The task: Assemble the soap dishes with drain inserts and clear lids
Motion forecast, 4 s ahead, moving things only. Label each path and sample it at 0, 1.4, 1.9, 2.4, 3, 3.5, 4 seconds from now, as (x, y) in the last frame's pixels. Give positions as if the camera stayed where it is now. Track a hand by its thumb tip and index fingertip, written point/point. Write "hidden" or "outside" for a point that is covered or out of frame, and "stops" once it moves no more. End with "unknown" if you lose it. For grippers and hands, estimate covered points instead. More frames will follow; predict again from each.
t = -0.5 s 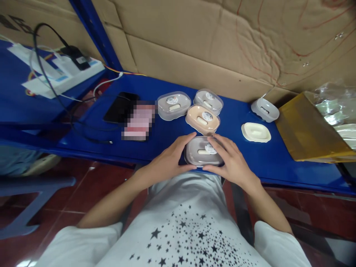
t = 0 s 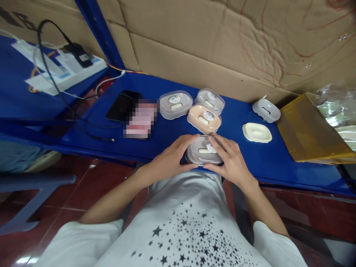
gray slotted soap dish insert: (204, 151) (204, 150) (203, 150) (201, 152) (203, 150) (195, 127) (179, 130)
clear lid with sticker: (205, 148) (205, 148) (203, 148) (201, 150) (204, 148) (196, 126) (179, 128)
cream soap dish base: (257, 133) (257, 133) (257, 133) (257, 133) (257, 133) (234, 145) (220, 156)
left hand: (199, 167)/(202, 136) (197, 165)/(203, 138) (196, 166)/(201, 137) (197, 165)/(202, 138) (194, 161)/(199, 135) (203, 162)/(216, 151) (213, 172)/(216, 166)
right hand: (204, 166)/(209, 136) (202, 167)/(200, 140) (203, 167)/(196, 145) (201, 166)/(194, 147) (213, 164)/(212, 135) (243, 159)/(240, 142) (270, 122)/(269, 119)

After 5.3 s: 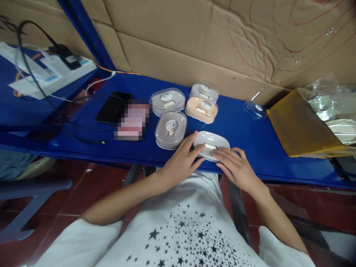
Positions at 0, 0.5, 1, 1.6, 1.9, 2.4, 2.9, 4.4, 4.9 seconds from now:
gray slotted soap dish insert: (171, 130) (171, 130) (171, 130) (171, 130) (171, 128) (204, 138) (218, 138) (209, 121) (207, 121)
clear lid with sticker: (171, 128) (171, 128) (171, 128) (171, 128) (172, 125) (204, 135) (221, 134) (221, 119) (221, 123)
cream soap dish base: hidden hidden hidden hidden hidden (206, 149) (221, 150) (216, 150) (216, 150)
cream soap dish base: (211, 156) (217, 164) (215, 163) hidden hidden hidden hidden hidden (258, 132)
gray slotted soap dish insert: (211, 145) (215, 152) (215, 152) (214, 150) (251, 128) (266, 123) (266, 123) (257, 122) (256, 122)
clear lid with sticker: (255, 110) (256, 113) (217, 149) (214, 148) (251, 126) (267, 119) hidden (258, 119) (257, 120)
peach slotted soap dish insert: (201, 110) (201, 110) (201, 110) (201, 110) (201, 110) (207, 111) (240, 102) stops
clear lid with sticker: (204, 106) (204, 106) (204, 106) (204, 106) (204, 106) (210, 107) (241, 105) hidden hidden
left hand: (203, 158)/(208, 146) (206, 163)/(209, 151) (206, 163)/(204, 130) (205, 162)/(210, 139) (180, 141)/(179, 130) (200, 147)/(202, 137) (222, 140)/(217, 129) (204, 124)/(208, 121) (202, 114)/(204, 109)
right hand: (223, 162)/(212, 153) (251, 119)/(257, 111) (227, 162)/(222, 144) (218, 163)/(212, 148) (255, 135)/(253, 121) (214, 121)/(211, 105) (240, 109)/(241, 102) (255, 117)/(260, 112) (265, 120)/(258, 115)

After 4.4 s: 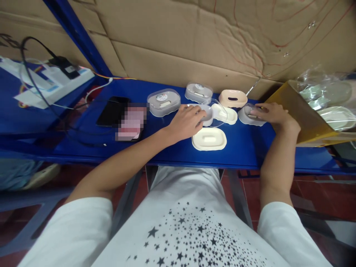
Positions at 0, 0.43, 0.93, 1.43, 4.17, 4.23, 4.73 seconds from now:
gray slotted soap dish insert: (251, 116) (250, 116) hidden hidden (254, 106) stops
gray slotted soap dish insert: (164, 103) (164, 103) (172, 106) (177, 104) (172, 97) stops
clear lid with sticker: (163, 99) (163, 99) (171, 99) (165, 96) (144, 88) (144, 89) (151, 84)
gray slotted soap dish insert: (199, 94) (199, 94) (199, 94) (199, 94) (215, 75) (224, 73) (240, 86)
clear lid with sticker: (199, 90) (199, 90) (199, 90) (199, 90) (212, 76) (220, 75) (221, 96)
left hand: (200, 121)/(204, 118) (197, 112)/(199, 107) (177, 96)/(172, 87) (180, 103)/(178, 100) (158, 96)/(155, 91) (159, 96)/(155, 91) (154, 87)/(152, 83)
right hand: (249, 111)/(255, 106) (259, 113)/(252, 109) unknown

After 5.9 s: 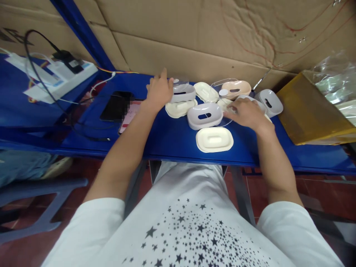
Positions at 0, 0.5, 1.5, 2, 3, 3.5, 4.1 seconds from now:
gray slotted soap dish insert: (205, 116) (205, 116) (205, 116) (205, 116) (197, 136) (203, 141) (194, 138)
clear lid with sticker: (221, 113) (210, 112) (208, 112) (207, 105) (204, 111) (204, 111) (210, 114)
cream soap dish base: (215, 139) (215, 139) (217, 143) (199, 144) (200, 153) (205, 154) (196, 150)
clear lid with sticker: (175, 82) (171, 84) (162, 84) stops
left hand: (178, 75)/(166, 70) (187, 90)/(181, 79) (210, 157)/(212, 142) (190, 156)/(189, 150) (192, 153)/(198, 137) (196, 158)/(203, 140) (189, 153)/(188, 139)
right hand: (226, 111)/(230, 111) (216, 116)/(216, 109) (229, 98)/(221, 94) (219, 110)/(210, 107) (204, 156)/(195, 150) (208, 163)/(200, 154) (214, 127)/(211, 112)

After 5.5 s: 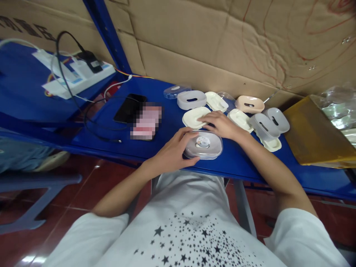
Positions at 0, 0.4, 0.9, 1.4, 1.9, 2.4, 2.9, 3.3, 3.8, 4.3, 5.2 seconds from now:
gray slotted soap dish insert: (203, 146) (204, 145) (192, 143) (183, 111) stops
clear lid with sticker: (203, 143) (204, 143) (191, 140) (183, 107) stops
cream soap dish base: (204, 156) (204, 157) (194, 152) hidden hidden hidden hidden hidden hidden hidden hidden
gray slotted soap dish insert: (191, 100) (191, 100) (191, 100) (191, 100) (191, 100) (191, 100) (191, 100) (191, 100) (191, 100) (191, 100) (225, 128)
cream soap dish base: (196, 118) (200, 119) (199, 118) (215, 145) (207, 156) (212, 162) (214, 161) (215, 160) hidden hidden hidden
gray slotted soap dish insert: (265, 127) (265, 127) (265, 127) (263, 124) (216, 148) (210, 150) (211, 151) (213, 150) (210, 150) (211, 150) (196, 138)
clear lid with sticker: (225, 99) (224, 99) (227, 100) (227, 100) (227, 100) (228, 101) (221, 148) (216, 144) (211, 146) (212, 147) (196, 135)
left hand: (197, 158)/(200, 135) (197, 158)/(200, 136) (187, 155)/(183, 138) (201, 153)/(208, 137) (201, 159)/(209, 138) (201, 161)/(205, 152) (204, 159)/(214, 143) (198, 144)/(212, 129) (201, 162)/(209, 142) (201, 160)/(210, 145) (190, 147)/(193, 135)
right hand: (201, 125)/(196, 121) (219, 108)/(218, 99) (218, 133)/(209, 125) (250, 139)/(248, 129) (230, 165)/(224, 157) (232, 123)/(228, 115) (245, 131)/(237, 128) (227, 165)/(222, 139) (218, 163)/(219, 143) (218, 166)/(217, 150) (225, 142)/(221, 136)

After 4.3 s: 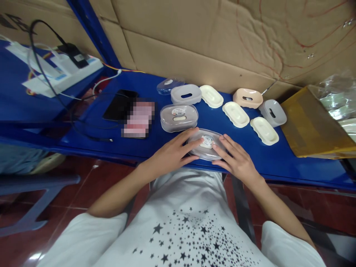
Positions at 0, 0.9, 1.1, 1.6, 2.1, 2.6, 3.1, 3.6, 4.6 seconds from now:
cream soap dish base: (264, 131) (264, 131) (264, 131) (264, 131) (264, 131) (264, 131) (264, 129) (246, 127) (246, 127)
gray slotted soap dish insert: (186, 94) (220, 123) (226, 138) (218, 151) (231, 139) (231, 136) (217, 148) (216, 147) (214, 147)
clear lid with sticker: (170, 86) (170, 86) (170, 86) (170, 86) (170, 86) (170, 86) (170, 86) (170, 86) (209, 97)
gray slotted soap dish insert: (207, 146) (191, 134) (190, 125) stops
clear lid with sticker: (207, 142) (191, 131) (189, 122) stops
cream soap dish base: (236, 114) (236, 114) (236, 114) (231, 129) (240, 151) (237, 148) (226, 159) (222, 159) (215, 160)
left hand: (196, 157)/(205, 141) (184, 143)/(187, 131) (186, 140)/(194, 124) (208, 160)/(215, 159) (224, 149)/(230, 146) (217, 146)/(226, 140) (206, 159)/(209, 155) (203, 160)/(209, 155) (203, 160)/(207, 154)
right hand: (214, 162)/(212, 146) (221, 137)/(216, 131) (233, 141)/(227, 132) (235, 145)/(228, 139) (238, 157)/(236, 144) (237, 153)/(235, 141) (262, 140)/(261, 132) (235, 105)/(232, 98) (207, 109)/(207, 96)

